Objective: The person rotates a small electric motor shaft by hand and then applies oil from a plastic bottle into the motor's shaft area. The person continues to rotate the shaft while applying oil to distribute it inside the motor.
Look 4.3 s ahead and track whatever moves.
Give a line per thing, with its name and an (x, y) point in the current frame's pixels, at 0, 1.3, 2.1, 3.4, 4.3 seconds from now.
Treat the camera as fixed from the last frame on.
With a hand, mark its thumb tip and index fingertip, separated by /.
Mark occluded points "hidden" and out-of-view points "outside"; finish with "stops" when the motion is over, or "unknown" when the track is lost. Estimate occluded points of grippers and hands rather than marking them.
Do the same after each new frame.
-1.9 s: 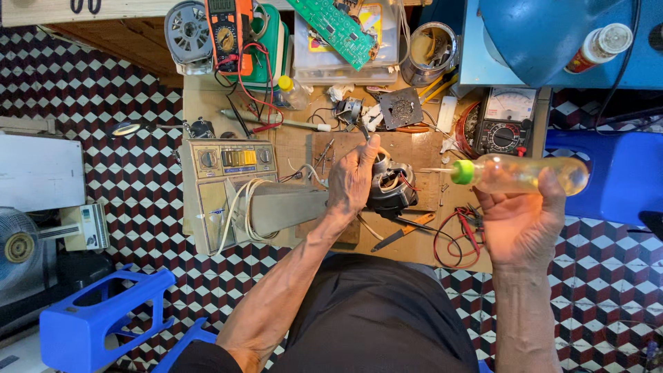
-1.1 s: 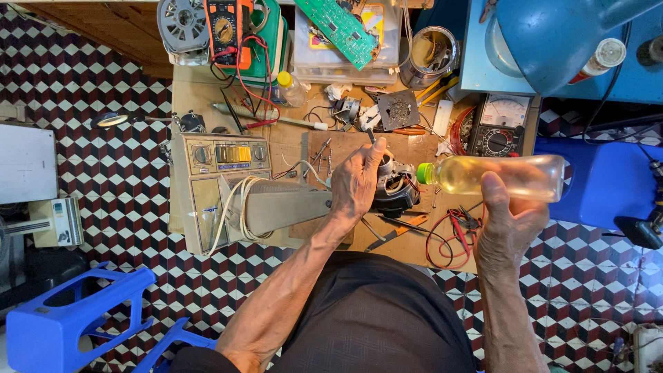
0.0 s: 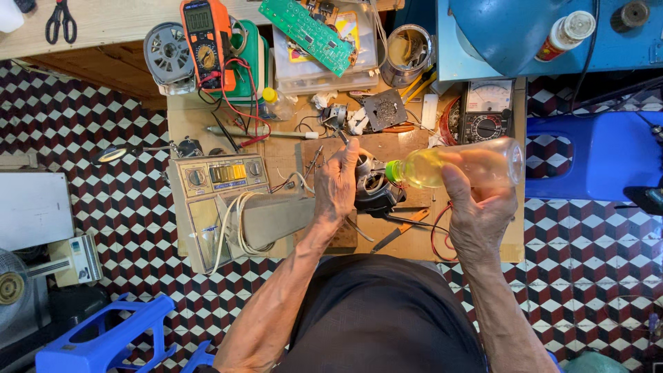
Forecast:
clear plastic oil bottle with green cap: (456, 166) (455, 167) (457, 167) (473, 163) (482, 171)
small metal electric motor: (374, 190) (374, 190) (375, 191) (399, 175) (407, 155)
left hand: (351, 143)/(366, 159) (351, 144)/(366, 161) (351, 144)/(367, 161) (385, 154)/(382, 158) (407, 156)/(404, 153)
right hand: (446, 170)/(457, 159) (444, 174)/(454, 163) (445, 172)/(453, 161) (482, 162)/(480, 159) (481, 170)/(476, 170)

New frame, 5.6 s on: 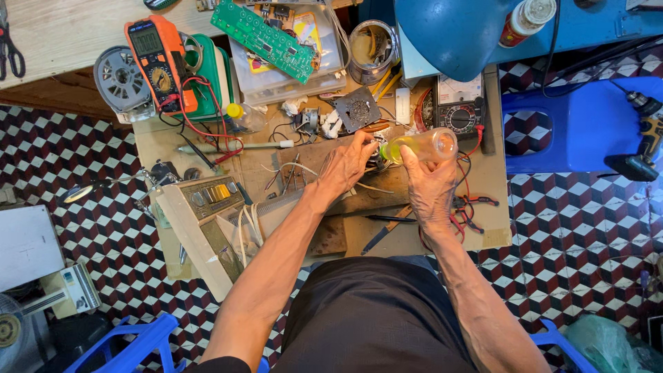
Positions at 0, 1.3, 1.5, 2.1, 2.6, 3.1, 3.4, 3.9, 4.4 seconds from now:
clear plastic oil bottle with green cap: (421, 148) (501, 171) (503, 175) (451, 173) (447, 173) (438, 171) (434, 172) (432, 172) (452, 187)
small metal electric motor: (375, 154) (377, 160) (373, 171) (358, 207) (359, 210) (357, 209) (356, 210) (355, 210) (367, 222)
left hand: (372, 145)/(368, 138) (361, 130)/(363, 141) (347, 126)/(356, 143) (339, 147)/(349, 173) (343, 150)/(352, 178) (341, 152)/(350, 178) (339, 153)/(348, 177) (340, 153)/(348, 178) (361, 171)/(363, 181)
right hand: (405, 149)/(423, 135) (510, 173)/(512, 164) (512, 180)/(510, 166) (460, 183)/(459, 158) (458, 173)/(451, 155) (444, 173)/(444, 159) (437, 175)/(441, 159) (433, 179)/(442, 160) (461, 187)/(456, 169)

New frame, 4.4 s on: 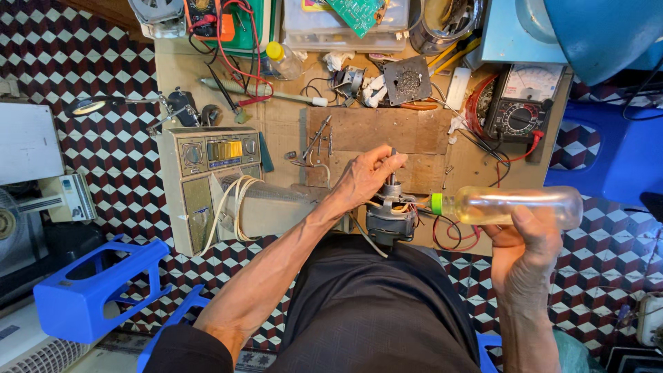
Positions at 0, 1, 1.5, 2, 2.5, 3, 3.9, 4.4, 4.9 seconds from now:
clear plastic oil bottle with green cap: (508, 206) (477, 207) (473, 208) (472, 209) (471, 209) (532, 195) (521, 137) (491, 108) (488, 104)
small metal electric motor: (392, 214) (391, 215) (389, 215) (388, 216) (388, 214) (392, 183) (368, 114) (362, 105) (362, 103)
left hand: (401, 159)/(398, 168) (400, 155)/(389, 168) (398, 153)/(394, 165) (398, 153)/(395, 165) (398, 151)/(396, 163) (391, 120)/(389, 137) (346, 44)/(351, 70) (334, 32)/(339, 62) (341, 29)/(346, 57)
right hand: (521, 211)/(517, 187) (465, 216)/(486, 193) (458, 219)/(477, 192) (458, 220)/(479, 194) (455, 221)/(477, 195) (543, 205)/(542, 186) (528, 140)/(520, 126) (496, 105)/(496, 96) (480, 103)/(482, 96)

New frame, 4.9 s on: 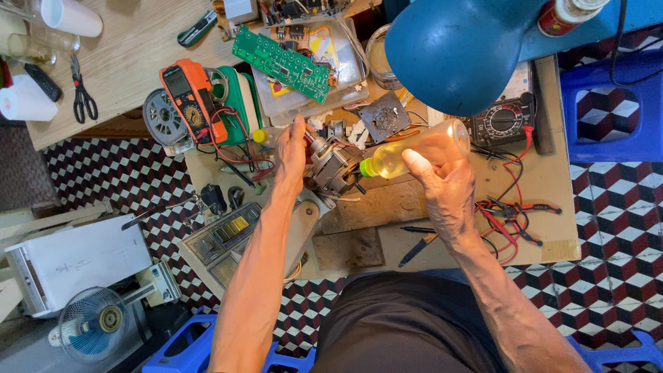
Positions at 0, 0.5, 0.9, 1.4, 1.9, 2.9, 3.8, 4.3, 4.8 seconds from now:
clear plastic oil bottle with green cap: (417, 152) (422, 153) (406, 154) (398, 168) (398, 180) (401, 182) (413, 187) (460, 198) (405, 227)
small metal electric motor: (336, 166) (337, 166) (334, 167) (336, 167) (335, 170) (337, 170) (335, 174) (325, 180) (291, 211)
left hand: (297, 117)/(311, 133) (294, 119)/(312, 137) (288, 123)/(308, 139) (286, 126)/(307, 141) (284, 125)/(306, 140) (290, 131)/(302, 141) (289, 127)/(305, 140) (275, 130)/(296, 144) (276, 153)/(294, 168)
right hand: (408, 155)/(413, 146) (409, 159)/(417, 144) (389, 166)/(402, 141) (378, 185)/(397, 155) (379, 197)/(400, 171) (381, 197)/(402, 169) (398, 201)/(413, 172) (471, 200)/(469, 182) (417, 232)/(404, 208)

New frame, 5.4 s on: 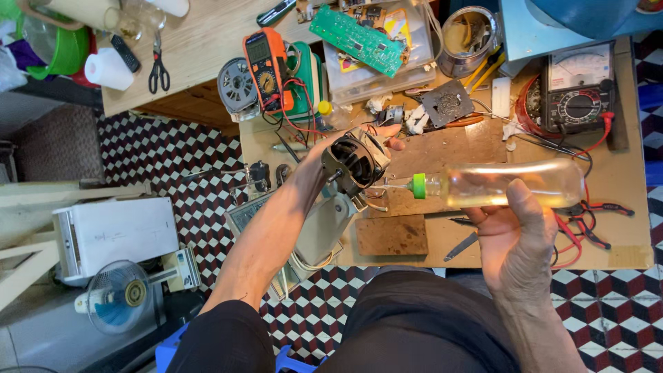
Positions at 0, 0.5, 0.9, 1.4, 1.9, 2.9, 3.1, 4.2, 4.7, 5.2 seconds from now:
clear plastic oil bottle with green cap: (499, 185) (516, 170) (532, 133) (523, 105) (515, 108) (335, 185) (308, 197) (408, 266) (464, 168) (531, 154)
small metal electric motor: (355, 161) (393, 135) (408, 129) (408, 129) (409, 135) (261, 214) (205, 233) (370, 292) (369, 207) (384, 166)
left hand: (394, 126)/(398, 145) (346, 141)/(424, 114) (390, 113)/(441, 117) (408, 112)/(447, 118) (414, 117)/(443, 122) (242, 135)/(255, 161) (151, 162)/(177, 181) (313, 295)/(339, 287) (318, 219)/(342, 214) (333, 182)/(354, 178)
right hand: (520, 187)/(499, 168) (529, 178)/(529, 158) (542, 138)/(541, 124) (520, 111)/(529, 96) (510, 113)/(518, 99) (331, 199)/(336, 162) (322, 222)/(326, 190) (378, 270)/(374, 240) (475, 171)/(462, 150) (551, 153)/(531, 134)

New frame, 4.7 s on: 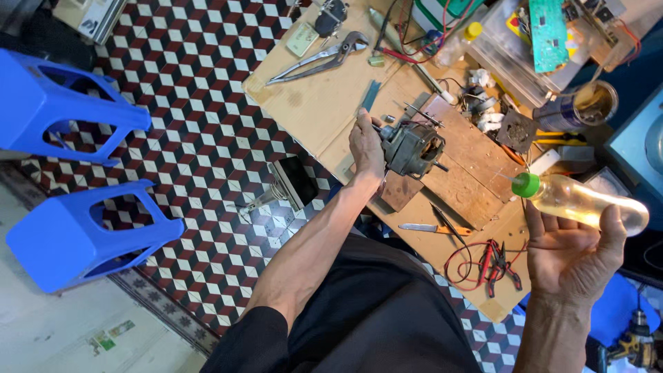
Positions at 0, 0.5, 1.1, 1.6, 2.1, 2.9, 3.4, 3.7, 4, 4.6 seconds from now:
clear plastic oil bottle with green cap: (580, 202) (609, 234) (621, 207) (627, 205) (624, 195) (618, 192) (609, 188) stops
small metal electric motor: (412, 148) (447, 129) (471, 165) (470, 166) (479, 167) (485, 167) stops
left hand: (361, 111)/(379, 130) (398, 96)/(410, 112) (437, 125)/(446, 136) (433, 131)/(440, 141) (440, 129)/(448, 139) (444, 129)/(454, 141) stops
right hand: (614, 215)/(580, 186) (646, 250)/(612, 221) (640, 211)/(625, 203) (639, 209)/(639, 205) (620, 195)/(630, 191) (607, 191)/(625, 189) (597, 187)/(615, 186) (599, 183)/(614, 182) stops

